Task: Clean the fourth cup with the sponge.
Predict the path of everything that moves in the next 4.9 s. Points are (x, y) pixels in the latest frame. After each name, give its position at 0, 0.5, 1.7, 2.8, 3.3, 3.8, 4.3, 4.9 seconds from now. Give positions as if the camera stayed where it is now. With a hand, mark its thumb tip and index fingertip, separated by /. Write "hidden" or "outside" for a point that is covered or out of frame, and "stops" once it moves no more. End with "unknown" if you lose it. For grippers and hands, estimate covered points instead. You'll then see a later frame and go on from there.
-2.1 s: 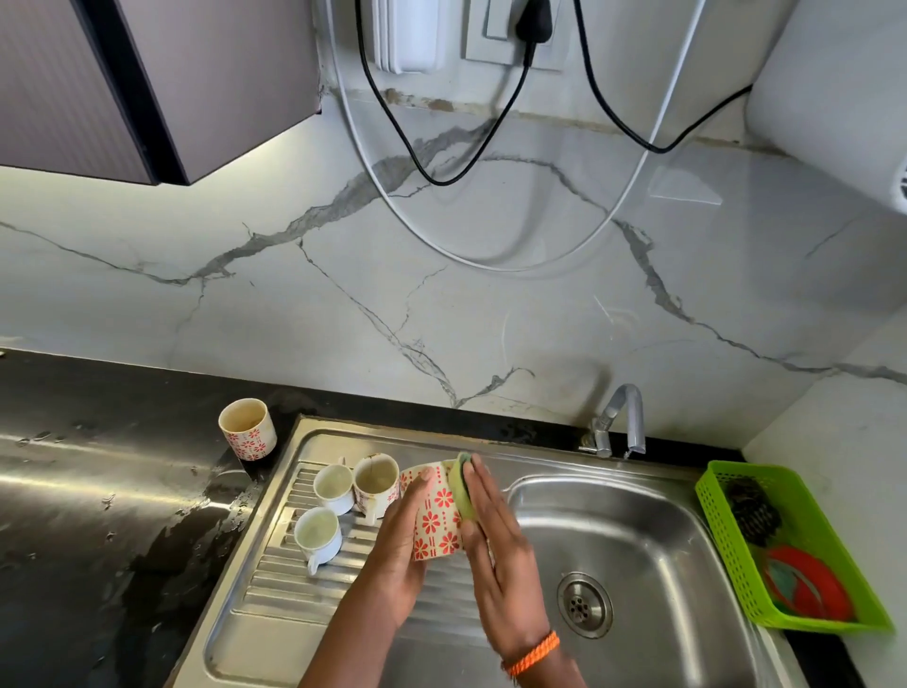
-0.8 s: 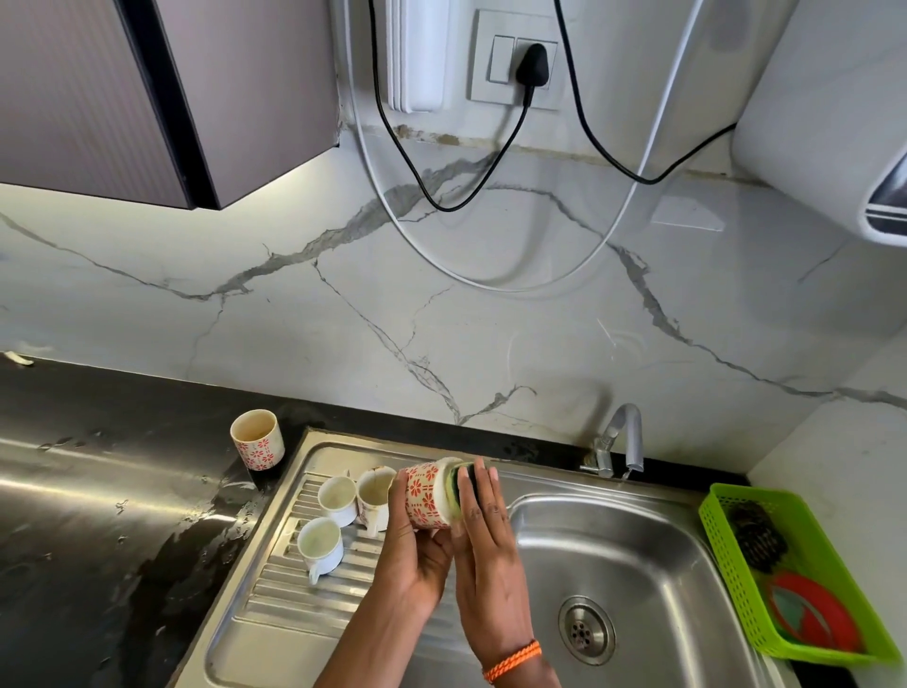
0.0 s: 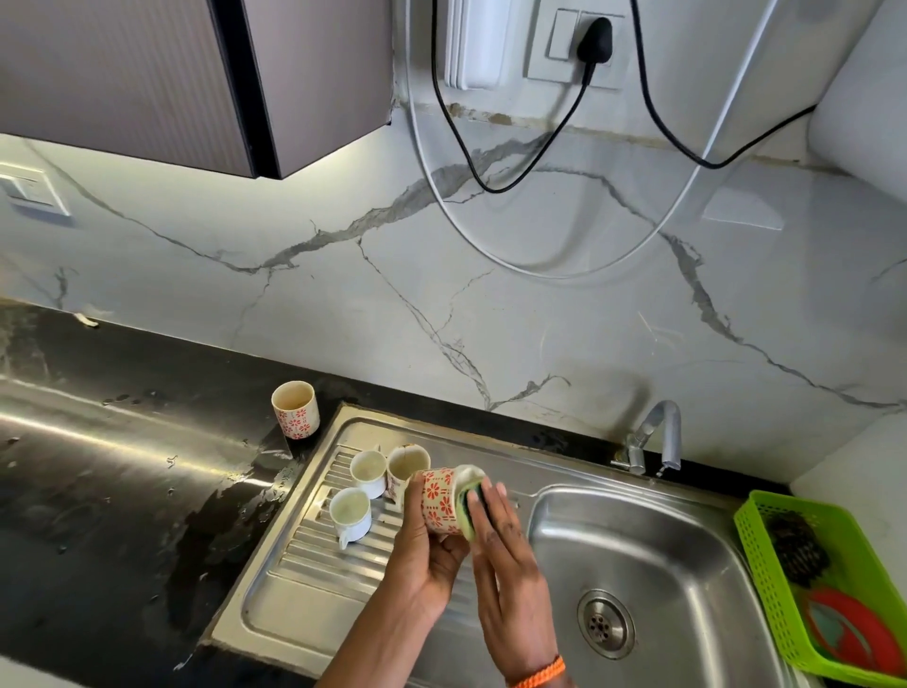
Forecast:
white mug with red flowers: (451, 501) (445, 515) (453, 511) (445, 491) (452, 484) (475, 499) (452, 493) (457, 498)
green scrub sponge: (469, 508) (460, 521) (480, 481) (491, 503) (490, 505) (509, 454) (493, 477) (501, 476)
left hand: (433, 482)/(463, 493) (428, 496)/(460, 505) (444, 488)/(473, 500) (425, 463)/(460, 469) (455, 476)/(473, 476) (458, 474)/(466, 481) (426, 471)/(462, 493) (430, 471)/(466, 500)
right hand: (478, 546)/(473, 490) (467, 559)/(458, 507) (483, 517)/(482, 464) (505, 540)/(495, 495) (507, 537)/(498, 495) (523, 476)/(522, 438) (511, 517)/(490, 475) (524, 511)/(506, 474)

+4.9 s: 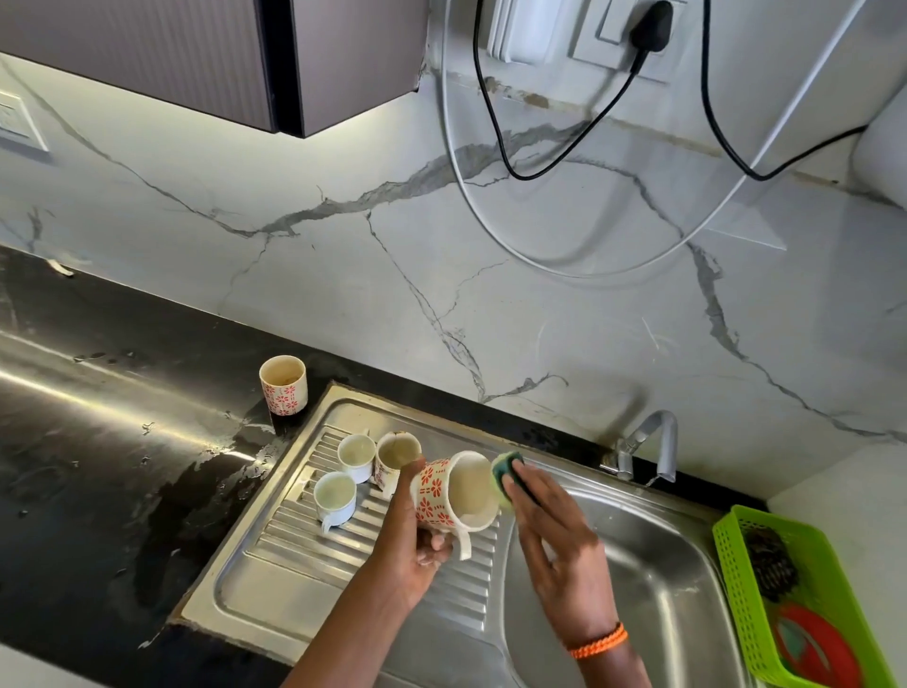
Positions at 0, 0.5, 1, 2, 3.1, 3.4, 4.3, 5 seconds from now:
white mug with red flowers: (455, 494) (458, 508) (457, 499) (461, 524) (469, 515) (463, 536) (462, 543) (464, 533)
green scrub sponge: (505, 477) (498, 508) (491, 544) hidden (519, 546) hidden hidden hidden
left hand: (429, 464)/(463, 496) (444, 466)/(455, 501) (436, 458)/(443, 462) (450, 481)/(470, 532) (455, 494)/(472, 485) (455, 495)/(472, 537) (459, 498)/(472, 546) (460, 494)/(466, 531)
right hand: (525, 514)/(511, 475) (499, 555)/(470, 518) (451, 580)/(471, 496) (484, 572)/(457, 554) (479, 546)/(469, 534) (478, 577)/(463, 561) (486, 585)/(469, 561) (471, 591)/(453, 548)

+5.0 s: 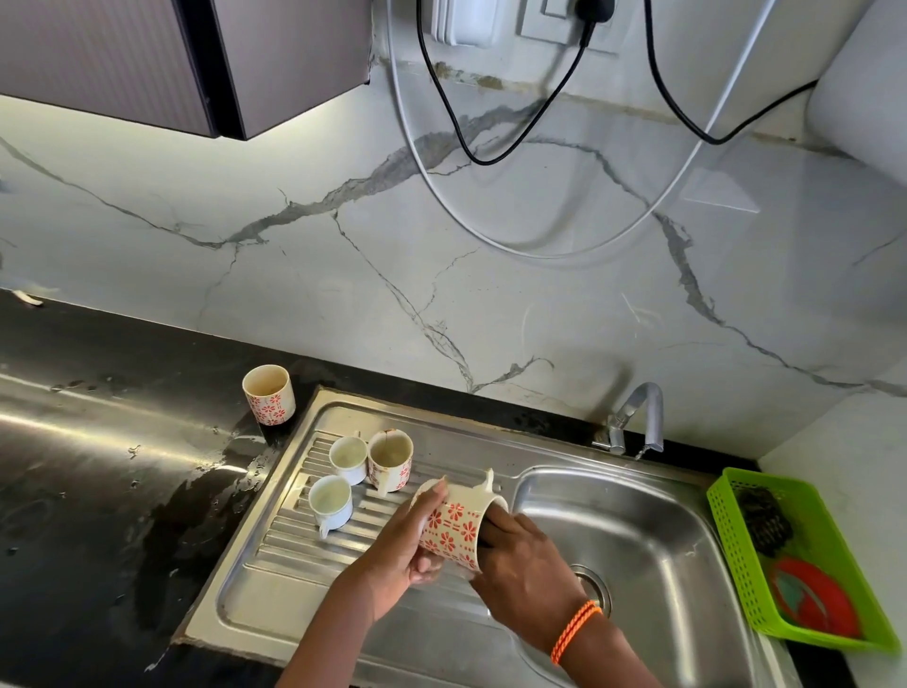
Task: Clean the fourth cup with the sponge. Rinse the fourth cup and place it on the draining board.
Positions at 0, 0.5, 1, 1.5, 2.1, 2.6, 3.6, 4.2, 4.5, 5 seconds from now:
white mug with red flowers: (458, 523) (444, 503) (469, 523) (532, 542) (633, 566) (669, 565) (622, 465) (610, 454) (618, 443) (615, 454)
green scrub sponge: hidden (491, 554) (540, 571) (591, 589) (738, 592) (827, 588) (831, 570) stops
left hand: (450, 485)/(460, 520) (422, 475)/(439, 493) (454, 486)/(470, 519) (518, 509)/(533, 548) (615, 535)/(634, 558) (679, 550)/(645, 560) (660, 462)/(630, 461) (614, 416)/(617, 434) (636, 416)/(634, 442) (620, 420)/(621, 437)
right hand: (469, 579)/(448, 539) (481, 560)/(465, 512) (483, 578)/(478, 547) (563, 594)/(569, 569) (725, 589)/(694, 560) (823, 614)/(813, 585) (642, 458)/(628, 448) (622, 448)/(617, 418) (632, 418)/(632, 409) (621, 443)/(612, 447)

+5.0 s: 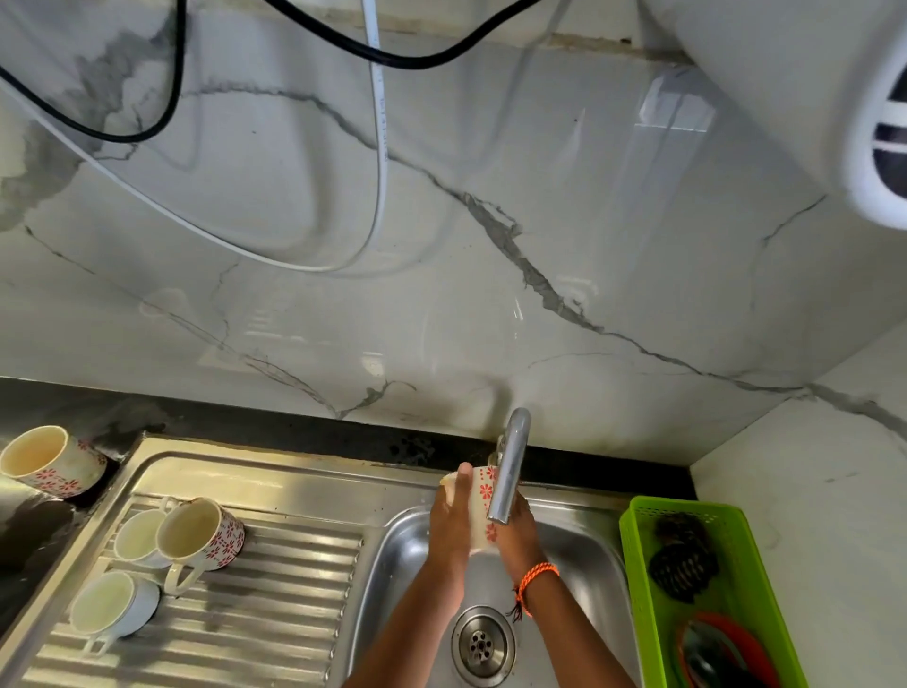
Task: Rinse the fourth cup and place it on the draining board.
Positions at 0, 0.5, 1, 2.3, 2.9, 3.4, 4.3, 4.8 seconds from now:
white mug with red flowers: (476, 506) (482, 490) (488, 512) (491, 523) (471, 509) (499, 512) (480, 501) (501, 512)
left hand: (474, 467)/(484, 483) (497, 500)/(470, 468) (509, 476)/(495, 482) (511, 523)/(507, 511) (451, 496)/(480, 519) (496, 493)/(502, 500) (494, 510)/(479, 483) (532, 521)/(501, 500)
right hand: (488, 487)/(480, 492) (515, 473)/(502, 472) (513, 485)/(489, 487) (513, 480)/(484, 496) (484, 499)/(492, 499) (527, 470)/(484, 481) (491, 485)/(495, 479) (525, 480)/(498, 494)

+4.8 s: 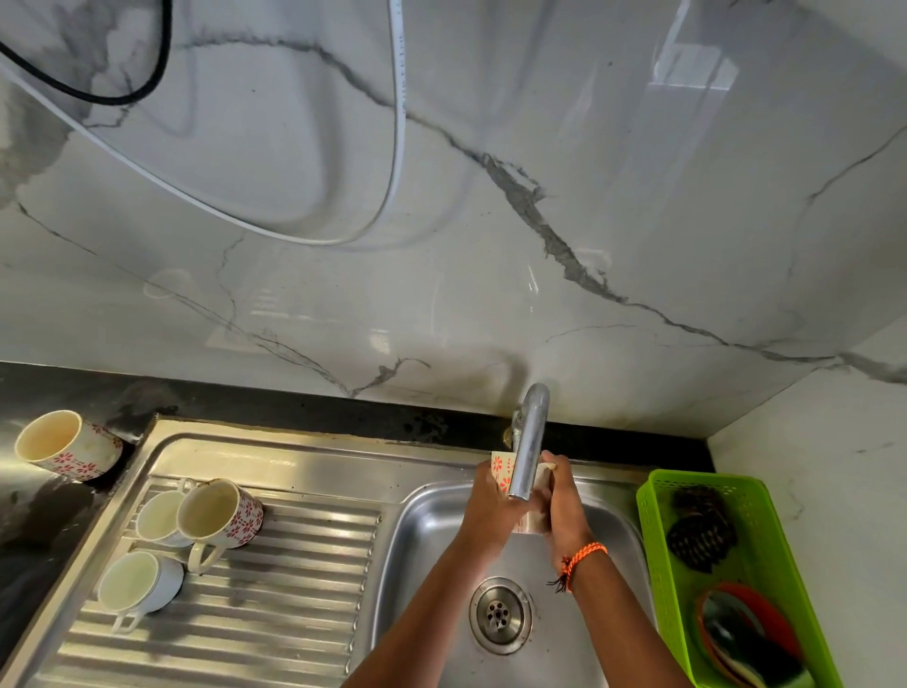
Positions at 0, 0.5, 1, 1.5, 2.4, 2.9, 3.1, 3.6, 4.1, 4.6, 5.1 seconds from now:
white mug with red flowers: (520, 487) (526, 495) (521, 493) (481, 484) (515, 475) (529, 497) (523, 484) (548, 499) (546, 467) (509, 461) (510, 509)
left hand: (553, 496)/(519, 475) (551, 472)/(544, 480) (538, 465)/(533, 477) (476, 455)/(487, 459) (486, 464)/(523, 477) (541, 494)/(506, 479) (565, 499)/(514, 461) (575, 531)/(539, 500) (521, 526)/(523, 448) (509, 470)/(487, 444) (497, 506)/(487, 491)
right hand: (544, 455)/(516, 469) (561, 461)/(543, 454) (556, 469)/(534, 486) (526, 479)/(507, 488) (501, 511)/(540, 445) (533, 540)/(560, 494) (560, 515)/(552, 497) (562, 513)/(560, 513) (561, 479)/(561, 454) (531, 473)/(515, 465) (527, 501)/(519, 513)

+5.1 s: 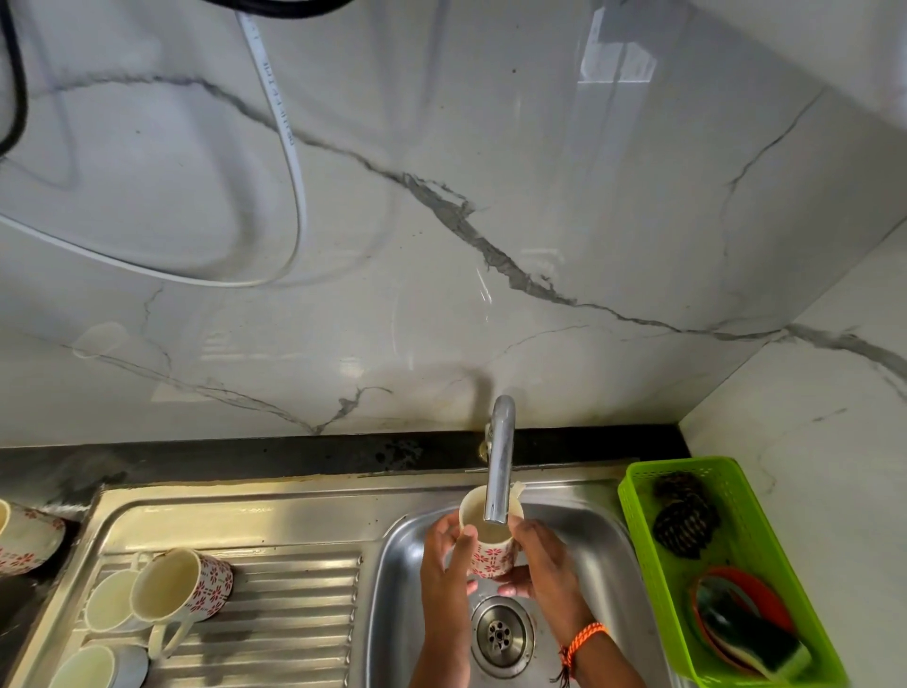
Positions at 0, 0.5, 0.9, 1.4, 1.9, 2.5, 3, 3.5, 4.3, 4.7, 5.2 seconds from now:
white mug with red flowers: (490, 531) (532, 509) (512, 477) (477, 463) (506, 508) (488, 536) (498, 560) (504, 554) (526, 490) (492, 467) (485, 509)
left hand: (475, 532)/(465, 515) (510, 530)/(512, 531) (507, 511)/(482, 475) (471, 492)/(443, 458) (483, 528)/(478, 520) (453, 514)/(471, 523) (503, 599)/(483, 522) (498, 544)/(493, 525) (493, 491)/(508, 490) (492, 486)/(471, 455) (479, 512)/(466, 513)
right hand: (507, 519)/(502, 531) (531, 513)/(554, 485) (528, 502)/(540, 458) (504, 471)/(502, 455) (529, 507)/(522, 491) (502, 558)/(523, 475) (514, 596)/(514, 514) (512, 531)/(506, 505) (534, 467)/(539, 453) (519, 460)/(506, 440) (526, 510)/(510, 490)

